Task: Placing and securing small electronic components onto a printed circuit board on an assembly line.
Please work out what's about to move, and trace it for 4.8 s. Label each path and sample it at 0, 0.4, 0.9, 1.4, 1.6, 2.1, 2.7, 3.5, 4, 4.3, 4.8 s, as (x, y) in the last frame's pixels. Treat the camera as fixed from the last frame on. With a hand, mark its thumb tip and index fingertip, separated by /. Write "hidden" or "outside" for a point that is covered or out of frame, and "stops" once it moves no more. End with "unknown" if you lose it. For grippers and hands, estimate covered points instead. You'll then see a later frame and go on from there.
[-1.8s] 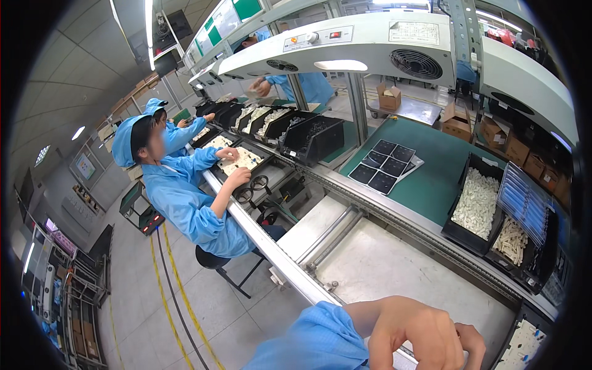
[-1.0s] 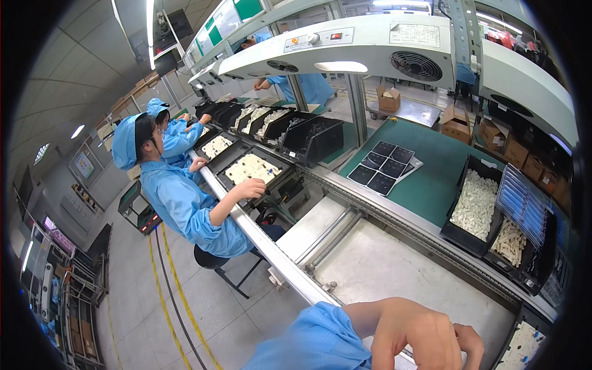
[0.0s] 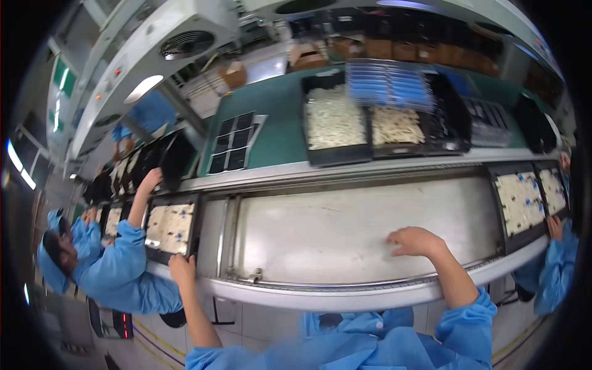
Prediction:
cream circuit board in black carrier: (170, 228) (201, 227) (336, 231) stops
small white connector: hidden hidden hidden hidden (336, 122) (324, 144) (289, 202) (313, 220) hidden hidden hidden
long beige connector: hidden hidden hidden hidden (400, 128) (320, 191) (319, 199) stops
long beige connector: hidden hidden hidden hidden hidden hidden hidden hidden (401, 139) (402, 141) (434, 180)
left hand: (193, 257)/(183, 259) (235, 263)/(223, 269) (348, 201)/(350, 195) (346, 130)/(352, 124) (334, 132)/(340, 127) (321, 144)/(323, 136) (290, 207)/(291, 197) (312, 225)/(310, 217) (315, 231)/(318, 225) (310, 235)/(320, 221) (170, 177)/(163, 166)
right hand: (395, 255)/(390, 243) (402, 188)/(398, 179) (404, 138)/(401, 133) (407, 135)/(400, 130) (405, 134)/(399, 127) (327, 191)/(326, 188) (349, 179)/(350, 174) (399, 136)/(403, 134) (407, 144)/(407, 136) (412, 145)/(411, 139) (437, 184)/(431, 174)

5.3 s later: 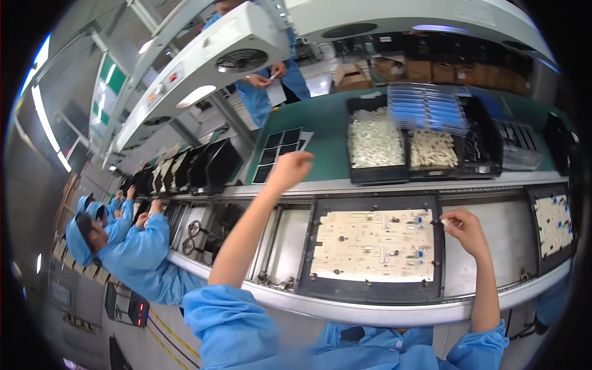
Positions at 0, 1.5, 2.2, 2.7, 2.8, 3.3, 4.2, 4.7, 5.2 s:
small white connector: hidden hidden (354, 255) (360, 273) (360, 273) hidden hidden hidden hidden
long beige connector: (446, 222) (359, 243) (379, 249) stops
black cylindrical capacitor: hidden hidden hidden hidden hidden (473, 161) (408, 236) (413, 217) (416, 217)
black cylindrical capacitor: hidden hidden hidden hidden hidden (474, 161) (414, 225) (442, 206) (445, 202)
left hand: (305, 165)/(307, 157) (372, 144)/(371, 140) (351, 262)/(354, 256) (354, 279)/(357, 271) (355, 279)/(355, 271) (355, 277)/(363, 269) (410, 244)/(408, 227) (408, 216)/(409, 209) (410, 214)/(412, 209)
right hand: (449, 230)/(445, 219) (366, 248)/(367, 244) (474, 158)/(475, 148) (476, 150)/(475, 143) (475, 147)/(475, 142) (476, 158)/(473, 150) (411, 230)/(408, 218) (446, 205)/(443, 203) (443, 206)/(439, 195)

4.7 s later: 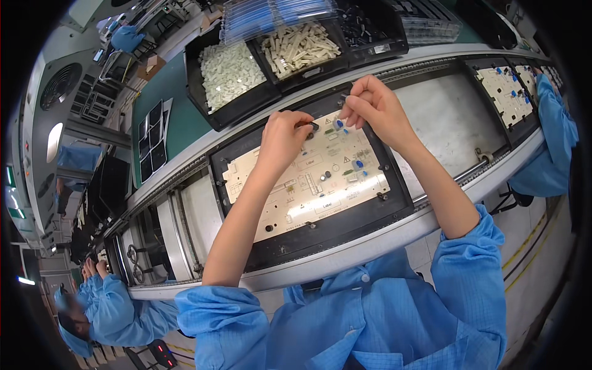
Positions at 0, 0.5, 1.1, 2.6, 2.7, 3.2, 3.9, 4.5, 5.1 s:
black cylindrical capacitor: (314, 127) (318, 126) (321, 121) (326, 122) stops
black cylindrical capacitor: (343, 99) (346, 93) (338, 110) (346, 162) stops
black rectangular component: hidden hidden hidden hidden hidden hidden (416, 9) (384, 63) (354, 115)
black rectangular component: hidden hidden hidden hidden hidden hidden hidden (385, 63) (386, 100)
left hand: (309, 128)/(308, 120) (312, 124)/(312, 118) (316, 125)/(317, 114) (229, 186)/(224, 171) (229, 187)/(224, 172) (232, 188)/(225, 170) (232, 196)/(218, 169) (210, 187)/(202, 169) (207, 183)/(202, 167)
right hand: (350, 96)/(345, 96) (346, 99)/(336, 89) (342, 118)/(336, 109) (360, 157)/(354, 147) (365, 160)/(360, 150) (378, 171)/(376, 165) (416, 16)/(416, 10) (392, 70)/(384, 58) (369, 110)/(366, 105)

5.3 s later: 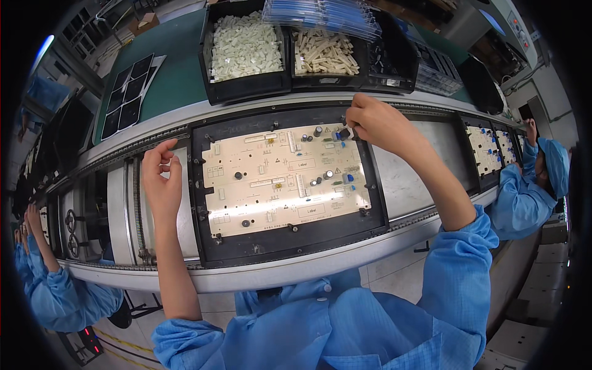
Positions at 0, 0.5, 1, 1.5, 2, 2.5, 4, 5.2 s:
clear plastic tray lid: (322, 14) (322, 14) (322, 14) (322, 14) (322, 14) (322, 14) (313, 5) outside
black rectangular component: (372, 140) (359, 175) stops
left hand: (173, 160)/(174, 142) (175, 160)/(177, 143) (174, 160)/(177, 144) (172, 158)/(175, 146) (171, 160)/(175, 147) (173, 163)/(177, 150) (193, 168)/(190, 143) (175, 17)/(168, 11)
right hand: (361, 127)/(357, 123) (367, 183)/(363, 172) (356, 139)/(352, 125) (359, 133)/(352, 121) (358, 134)/(351, 126) (356, 136)/(347, 123) (336, 25)/outside outside

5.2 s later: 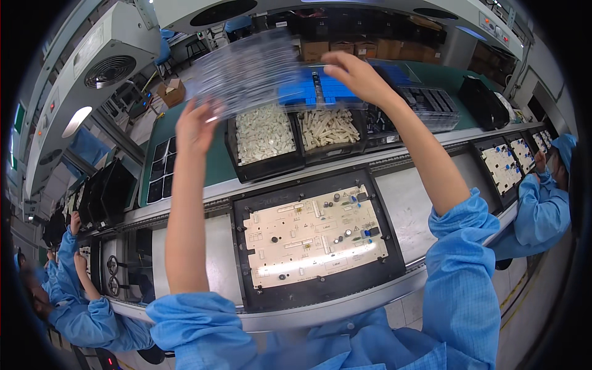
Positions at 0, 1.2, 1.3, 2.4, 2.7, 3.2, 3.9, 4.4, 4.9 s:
clear plastic tray lid: (243, 74) (184, 168) stops
blue box relay: hidden (335, 106) (343, 131) (356, 206) stops
blue box relay: hidden hidden hidden hidden (305, 90) (298, 103) (306, 202) (308, 201) (312, 205)
left hand: (203, 106)/(195, 97) (300, 101)/(304, 95) (311, 102)/(310, 97) (305, 86)/(298, 83) (300, 99)/(298, 98) (303, 111)/(299, 99) (306, 204)/(308, 195) (309, 207)/(312, 197) (313, 240)/(316, 228)
right hand: (325, 69)/(326, 54) (339, 102)/(340, 103) (346, 124)/(342, 124) (362, 207)/(354, 199) (362, 207)/(354, 198) (362, 205)/(354, 198) (371, 203)/(366, 200) (377, 237)/(372, 231) (373, 245)/(365, 235)

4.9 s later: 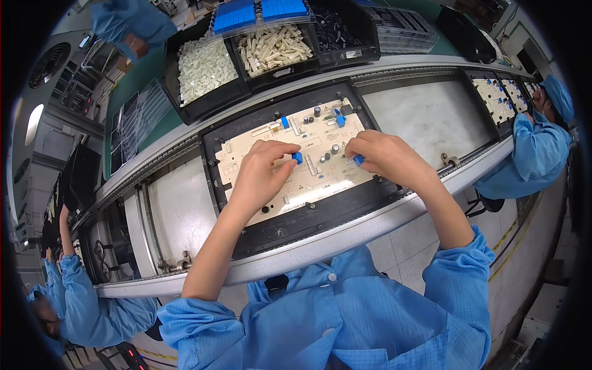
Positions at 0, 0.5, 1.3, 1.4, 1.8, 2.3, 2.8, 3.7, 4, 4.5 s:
cream circuit board in black carrier: (299, 161) (299, 161) (299, 161) (299, 161) (299, 161) (300, 162) (301, 160) (357, 132) (392, 125) (432, 116)
left hand: (294, 164)/(296, 150) (301, 165)/(303, 155) (195, 172)/(194, 166) (197, 170)/(195, 164) (221, 180)/(216, 188) (224, 180)/(219, 188) (230, 179)/(225, 188) (259, 216)/(256, 201) stops
right hand: (365, 165)/(355, 154) (331, 117)/(330, 109) (343, 111)/(341, 107) (345, 110)/(343, 106) (341, 115)/(337, 109) (326, 127)/(323, 122) (345, 103)/(338, 97) (284, 213)/(285, 204) (315, 187)/(315, 173) (335, 181)/(329, 166)

